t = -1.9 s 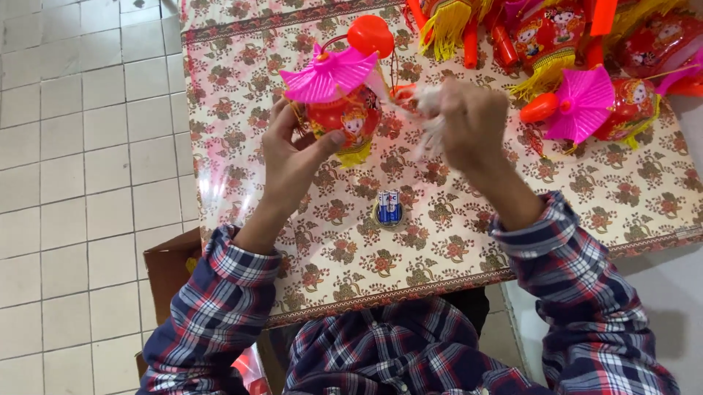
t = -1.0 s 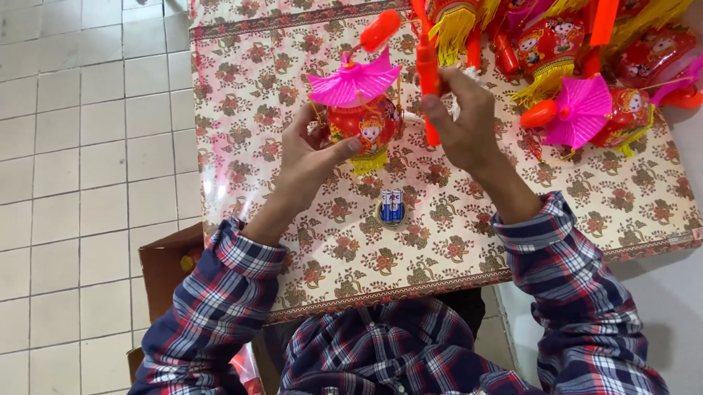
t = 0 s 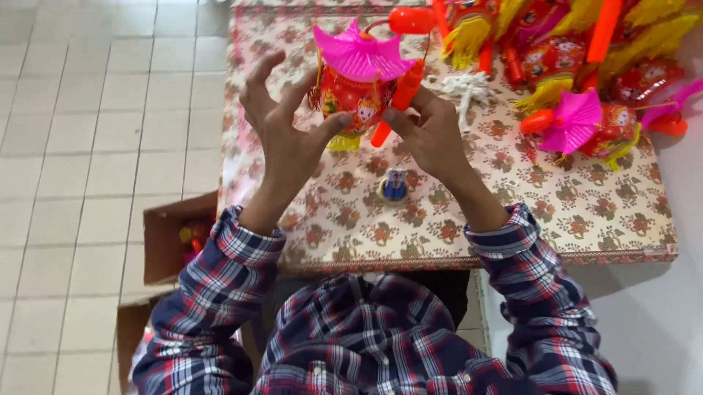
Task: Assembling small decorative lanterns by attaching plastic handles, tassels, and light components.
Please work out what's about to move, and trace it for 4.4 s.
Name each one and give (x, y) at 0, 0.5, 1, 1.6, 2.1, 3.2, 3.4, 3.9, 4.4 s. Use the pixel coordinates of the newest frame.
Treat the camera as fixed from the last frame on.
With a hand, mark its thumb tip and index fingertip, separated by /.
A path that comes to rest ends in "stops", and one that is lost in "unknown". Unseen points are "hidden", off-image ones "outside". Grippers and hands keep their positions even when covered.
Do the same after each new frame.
red lantern with pink roof: (356, 88) (122, 181) (58, 285) (223, 242) (215, 247) hidden hidden hidden hidden
orange lantern handle: (400, 101) (182, 175) (111, 273) (229, 247) (233, 238) hidden hidden hidden hidden
red lantern with pink roof: (599, 125) (599, 125) (599, 125) (599, 125) (599, 125) (599, 125) (599, 125) (592, 128) (695, 111)
left hand: (352, 115)/(319, 70) (120, 205)/(75, 173) (43, 310)/(21, 296) (230, 257)/(209, 247) (228, 254)/(219, 251) (393, 120)/(386, 118) (480, 141)/(488, 116) (531, 138)/(533, 117) (526, 146)/(528, 117)
right hand: (382, 110)/(378, 88) (162, 188)/(175, 169) (95, 282)/(99, 262) (220, 252)/(227, 239) (232, 251)/(237, 240) (390, 115)/(396, 127) (544, 131)/(538, 134) (575, 133)/(636, 110) outside

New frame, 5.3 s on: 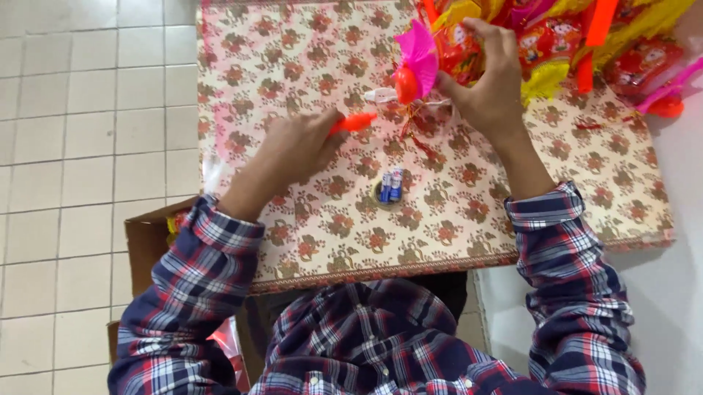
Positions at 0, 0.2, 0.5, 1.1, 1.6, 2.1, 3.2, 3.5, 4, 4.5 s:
orange lantern handle: (343, 125) (347, 135) (358, 140) (363, 141) (359, 138) (361, 144) (363, 150) (358, 154) (359, 147) (358, 143)
small orange handle cap: (366, 118) (375, 130) (386, 133) (389, 135) (391, 131) (394, 134) (386, 143) (393, 130) (356, 112) (356, 112)
blue and white AA battery: (386, 188) (386, 188) (386, 188) (386, 188) (386, 188) (386, 188) (386, 188) (386, 188) (386, 188) (386, 172)
left hand: (344, 130)/(332, 139) (355, 142)/(353, 132) (364, 144)/(364, 131) (365, 147)/(364, 138) (371, 148)/(357, 134) (373, 159)/(364, 135) (375, 163)/(362, 150) (374, 163)/(370, 156) (375, 161)/(373, 138) (378, 155)/(369, 135)
right hand: (429, 73)/(464, 25) (422, 75)/(458, 20) (409, 120)/(409, 93) (382, 148)/(387, 124) (382, 145)/(388, 120) (383, 147)/(389, 126) (384, 145)/(385, 134) (392, 134)/(391, 123) (385, 150)/(387, 138) (389, 161)/(391, 154)

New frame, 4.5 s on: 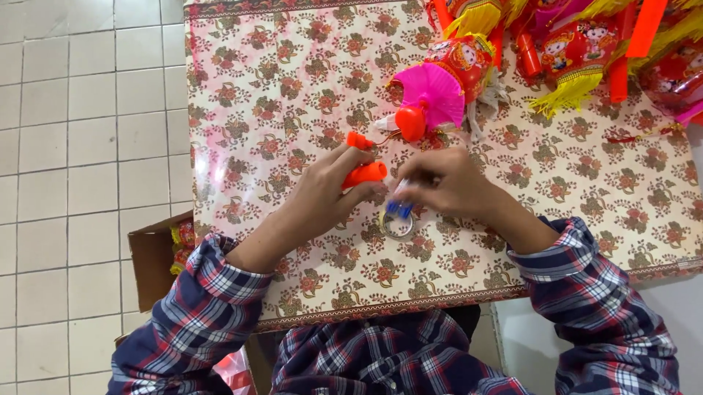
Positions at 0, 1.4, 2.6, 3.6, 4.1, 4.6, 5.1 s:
orange lantern handle: (362, 174) (378, 188) (352, 167) (362, 169) (364, 165) (367, 166) (368, 159)
small orange handle cap: (358, 140) (358, 140) (387, 164) (388, 169) (398, 163) (404, 161) (402, 156)
blue and white AA battery: (404, 205) (405, 186) (374, 163) hidden hidden hidden hidden
left hand: (385, 188)/(374, 165) (394, 200)/(394, 178) (370, 175)/(370, 155) (371, 182)/(371, 162) (377, 178)/(362, 159) (380, 181)/(369, 157) (364, 168)/(366, 150)
right hand: (396, 194)/(399, 183) (395, 198)/(411, 190) (384, 170)/(384, 157) (386, 176)/(384, 163) (396, 169)/(395, 153) (400, 165)/(399, 151) (401, 161)/(401, 146)

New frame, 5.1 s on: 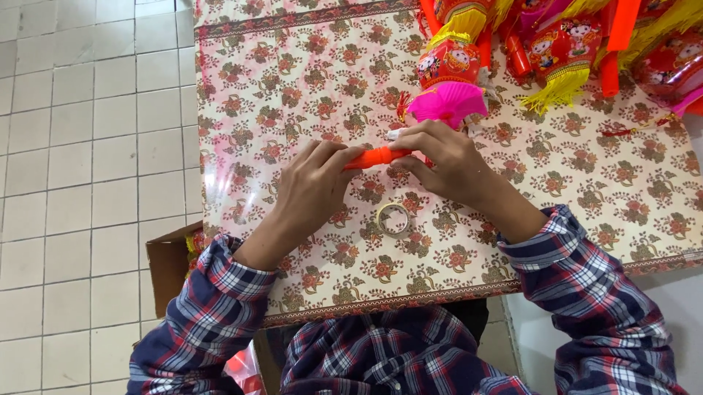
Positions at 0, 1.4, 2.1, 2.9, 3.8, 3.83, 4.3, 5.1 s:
red lantern with pink roof: (449, 75) (449, 75) (449, 75) (394, 108) (403, 102) (403, 102) (399, 98) (407, 95)
orange lantern handle: (361, 159) (361, 170) (365, 168) (308, 118) (309, 130) (310, 132) (318, 131) (331, 138)
small orange handle cap: (392, 154) (389, 166) (386, 167) (317, 91) (316, 106) (319, 108) (326, 111) (343, 117)
left hand: (358, 167)/(360, 150) (361, 179)/(352, 168) (358, 160)/(351, 167) (312, 123)/(307, 105) (326, 139)/(317, 156) (327, 141)/(317, 160) (335, 139)/(325, 155) (342, 146)/(336, 152)
right hand: (394, 159)/(392, 145) (388, 167)/(399, 161) (386, 167)/(398, 169) (399, 142)/(411, 76) (416, 136)/(432, 81) (415, 136)/(432, 82) (408, 138)/(433, 73) (400, 135)/(434, 70)

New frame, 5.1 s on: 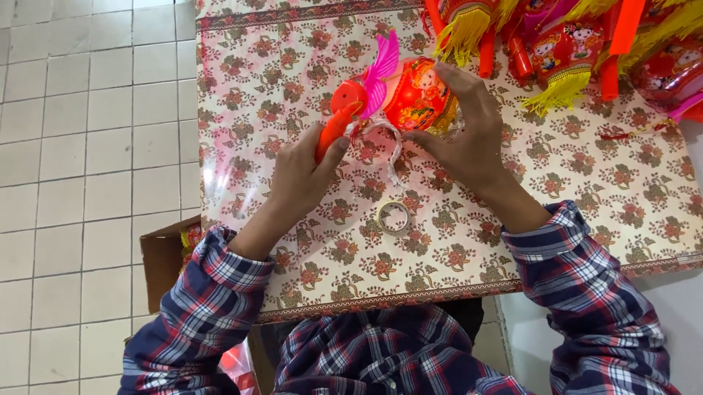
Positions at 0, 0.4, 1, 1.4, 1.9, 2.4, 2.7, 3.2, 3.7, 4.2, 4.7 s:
orange lantern handle: (333, 134) (336, 131) (363, 164) (368, 164) (360, 172) (361, 165) (367, 165) (366, 165) (363, 171) (367, 163) (365, 165)
small orange handle cap: (346, 113) (351, 112) (385, 160) stops
left hand: (344, 142)/(338, 149) (343, 143)/(336, 131) (365, 173)/(367, 153) (376, 175)/(370, 156) (382, 194)/(361, 157) (372, 175)/(359, 155) (366, 171)/(356, 161) (373, 176)/(362, 158) (378, 189)/(366, 157) (369, 173)/(362, 162) (373, 176)/(364, 160)
right hand: (402, 133)/(439, 68) (407, 124)/(437, 62) (383, 166)/(383, 141) (380, 178)/(388, 152) (378, 180)/(389, 156) (380, 176)/(392, 150) (380, 172)/(390, 148) stops

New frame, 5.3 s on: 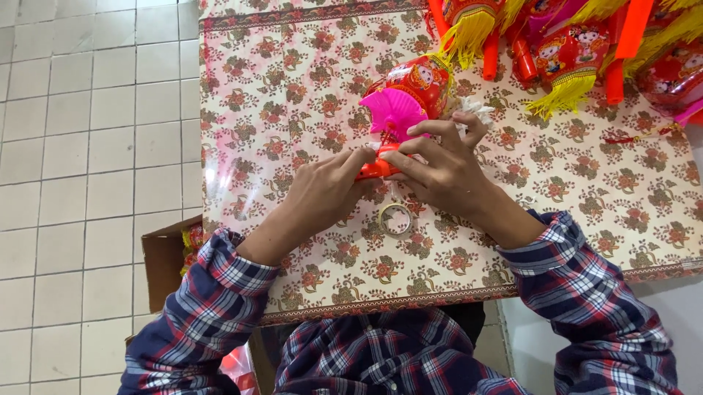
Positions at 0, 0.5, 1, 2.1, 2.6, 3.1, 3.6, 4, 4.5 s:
orange lantern handle: (367, 171) (368, 166) (361, 171) (349, 166) (329, 154) (335, 148) (348, 152) (360, 168) (366, 173)
small orange handle cap: (389, 168) (395, 165) (402, 180) (402, 180) (402, 180) (402, 180) (404, 175) (395, 160) (385, 167)
blue and white AA battery: hidden (379, 162) (386, 167) hidden (389, 172) (412, 217) (401, 220) stops
left hand: (378, 186)/(374, 161) (368, 168)/(369, 161) (379, 178)/(377, 161) (372, 171)/(381, 165) (369, 164)/(374, 157) (360, 161)/(338, 148) (365, 163)/(345, 156) (372, 177)/(362, 160) (377, 185)/(376, 164)
right hand: (384, 175)/(388, 155) (397, 158)/(392, 140) (387, 169)/(387, 159) (387, 186)/(391, 174) (391, 174)/(393, 168) (420, 214)/(432, 210) (418, 184)/(410, 183) (405, 172)/(400, 157) (396, 174)/(388, 161)

